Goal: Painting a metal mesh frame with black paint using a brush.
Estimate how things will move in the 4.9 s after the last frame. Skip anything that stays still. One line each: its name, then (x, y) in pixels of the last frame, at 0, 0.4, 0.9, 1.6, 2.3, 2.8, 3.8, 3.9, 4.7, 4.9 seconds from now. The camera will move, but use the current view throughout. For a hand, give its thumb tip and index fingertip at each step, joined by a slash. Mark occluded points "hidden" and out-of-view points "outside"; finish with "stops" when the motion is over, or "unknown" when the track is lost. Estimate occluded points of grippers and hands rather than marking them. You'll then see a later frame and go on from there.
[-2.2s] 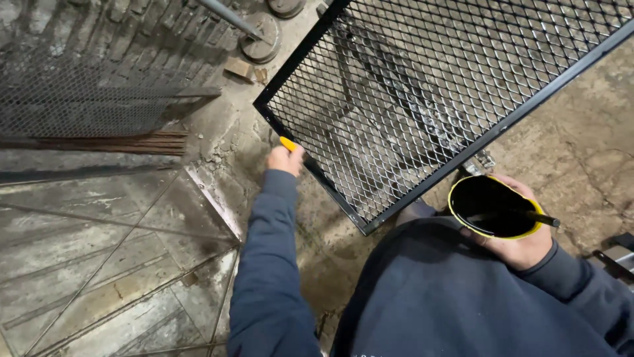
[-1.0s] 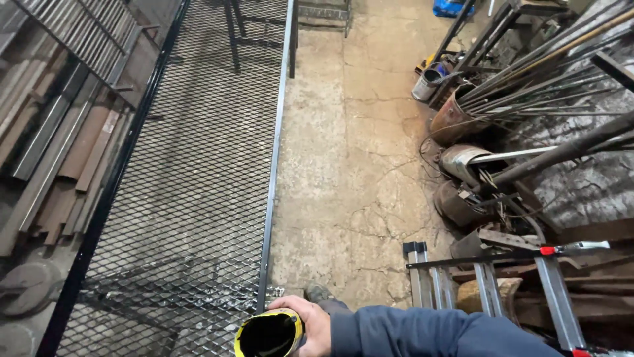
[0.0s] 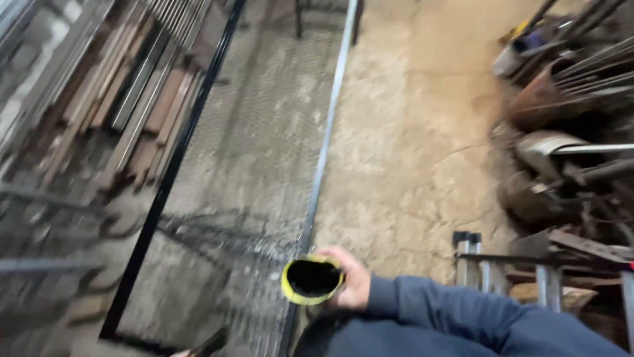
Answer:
yellow-handled paintbrush: hidden (209, 340) (204, 355) (183, 339) (165, 350) outside (266, 317) (266, 317) outside outside
yellow-rimmed can of black paint: (312, 280) (312, 267) (323, 258) (336, 262) (333, 260) (312, 275) (303, 296) (302, 296) (310, 275) (313, 275)
right hand: (320, 311)/(314, 259) (316, 296)/(312, 245) (322, 288)/(307, 260) (330, 294)/(317, 267) (328, 294)/(315, 260) (318, 300)/(307, 253) (313, 315)/(294, 268) (313, 316)/(294, 268) (318, 303)/(298, 258) (320, 305)/(301, 258)

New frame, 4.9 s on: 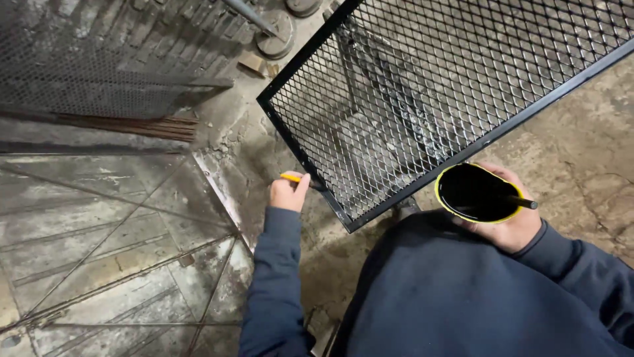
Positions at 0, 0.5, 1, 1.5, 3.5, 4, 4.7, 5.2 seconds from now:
yellow-handled paintbrush: (301, 180) (325, 172) (339, 180) (331, 189) hidden hidden (299, 207) (297, 176)
yellow-rimmed can of black paint: (478, 194) (489, 194) (490, 195) (490, 195) (452, 172) (439, 205) (484, 196) (497, 202)
left hand: (306, 176)/(300, 178) (332, 172)/(325, 172) (347, 179)/(339, 180) (334, 187)/(331, 183) unknown
right hand: (462, 224)/(480, 169) (465, 223)/(488, 170) (464, 225)/(489, 173) (464, 224)/(488, 171) (458, 186)/(460, 168) (449, 223)/(461, 186) (466, 224)/(477, 175) (469, 229)/(481, 186)

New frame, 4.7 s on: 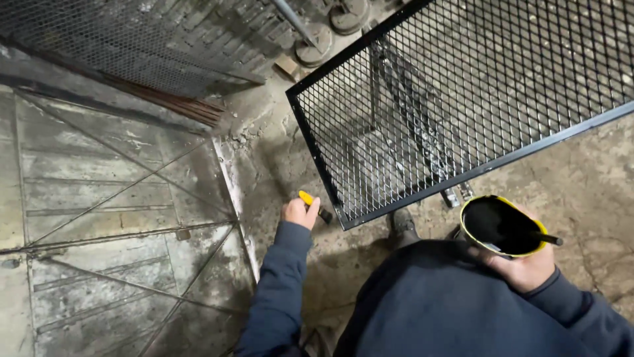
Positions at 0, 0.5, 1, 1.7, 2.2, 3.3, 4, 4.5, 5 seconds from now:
yellow-handled paintbrush: (314, 205) (318, 177) (320, 155) (330, 199) (397, 222) (475, 233) (408, 216) (313, 205) (338, 209)
yellow-rimmed can of black paint: (501, 228) (514, 236) (515, 238) (501, 226) (483, 228) (473, 233) (485, 229) (490, 228) (497, 229)
left hand: (318, 200)/(308, 209) (329, 178)/(321, 179) (324, 157)/(315, 156) (335, 198)/(333, 195) (386, 214)/(386, 199) (480, 243)/(485, 221) (420, 229)/(405, 208) (317, 200)/(317, 203) (345, 204)/(335, 211)
right hand: (479, 252)/(498, 207) (481, 257)/(500, 218) (479, 258)/(497, 219) (476, 254)/(500, 204) (473, 254)/(495, 201) (464, 258)/(489, 202) (469, 253)/(492, 199) (470, 255)/(492, 201) (474, 255)/(500, 204)

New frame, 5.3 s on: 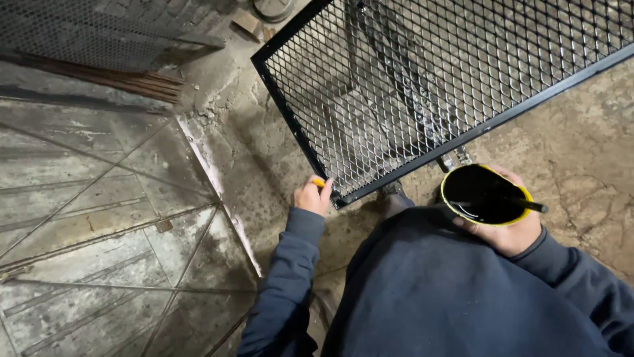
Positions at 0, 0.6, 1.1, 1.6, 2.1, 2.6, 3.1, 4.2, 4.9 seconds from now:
yellow-handled paintbrush: (323, 185) (319, 165) (336, 209) (321, 175) (324, 185) (325, 188) (316, 173) (324, 200) (320, 198)
left hand: (333, 180)/(321, 185) (329, 161)/(318, 166) (342, 204)/(333, 203) (327, 170)/(322, 170) (330, 182)/(325, 182) (333, 189)/(327, 189) (324, 165)/(317, 177) (330, 196)/(329, 195) (326, 194)/(323, 195)
right hand: (461, 223)/(487, 169) (467, 225)/(490, 170) (469, 222)/(493, 166) (471, 223)/(495, 167) (468, 224)/(494, 171) (470, 226)/(493, 172) (472, 224)/(497, 171) (461, 217)/(474, 172) (462, 218)/(476, 172)

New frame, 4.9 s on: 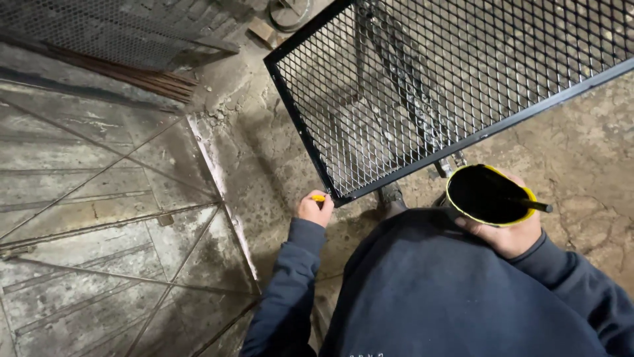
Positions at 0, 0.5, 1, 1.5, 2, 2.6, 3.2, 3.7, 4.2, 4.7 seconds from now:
yellow-handled paintbrush: (323, 199) (311, 207) (337, 231) (331, 217) (332, 218) (311, 220) (450, 215) (445, 209) (440, 208) (336, 171)
yellow-rimmed can of black paint: (490, 196) (489, 195) (490, 194) (496, 195) (495, 195) (458, 201) (450, 208) (451, 208) (449, 208) (464, 197)
left hand: (329, 195)/(326, 196) (317, 202)/(314, 205) (344, 238)/(329, 211) (335, 224)/(316, 199) (335, 222)/(318, 201) (313, 223)/(312, 211) (463, 215)/(458, 203) (457, 208)/(451, 196) (452, 205)/(447, 195) (317, 175)/(327, 166)
right hand: (461, 222)/(476, 178) (464, 221)/(478, 173) (466, 224)/(471, 180) (469, 224)/(482, 178) (469, 225)/(484, 176) (451, 228)/(466, 171) (447, 234)/(462, 176) (446, 233)/(462, 176) (444, 231)/(462, 176) (455, 222)/(477, 168)

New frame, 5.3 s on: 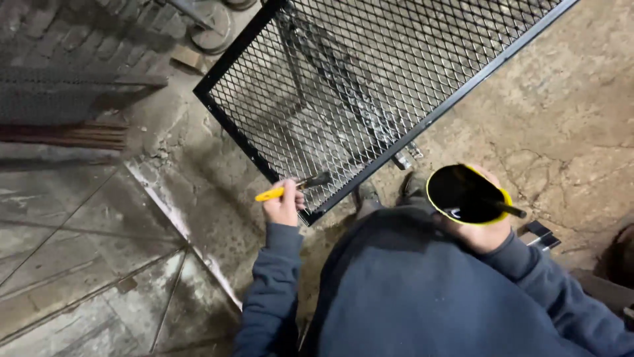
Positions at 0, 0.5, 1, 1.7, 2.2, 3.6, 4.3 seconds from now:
yellow-handled paintbrush: (293, 187) (323, 180) (323, 178) (328, 184) (349, 177) (318, 197) (321, 208)
yellow-rimmed can of black paint: (468, 195) (462, 198) (461, 194) (482, 206) (486, 214) (486, 204) (454, 172)
left hand: (288, 181)/(292, 180) (322, 176)/(326, 175) (323, 176)/(326, 173) (334, 190)/(326, 186) (349, 185)/(342, 180) (328, 197)/(326, 193) (323, 208)/(322, 205)
right hand: (439, 218)/(463, 168) (428, 216)/(449, 175) (428, 215)/(457, 169) (449, 223)/(484, 180) (451, 228)/(484, 188) (453, 221)/(488, 177) (424, 197)/(443, 143)

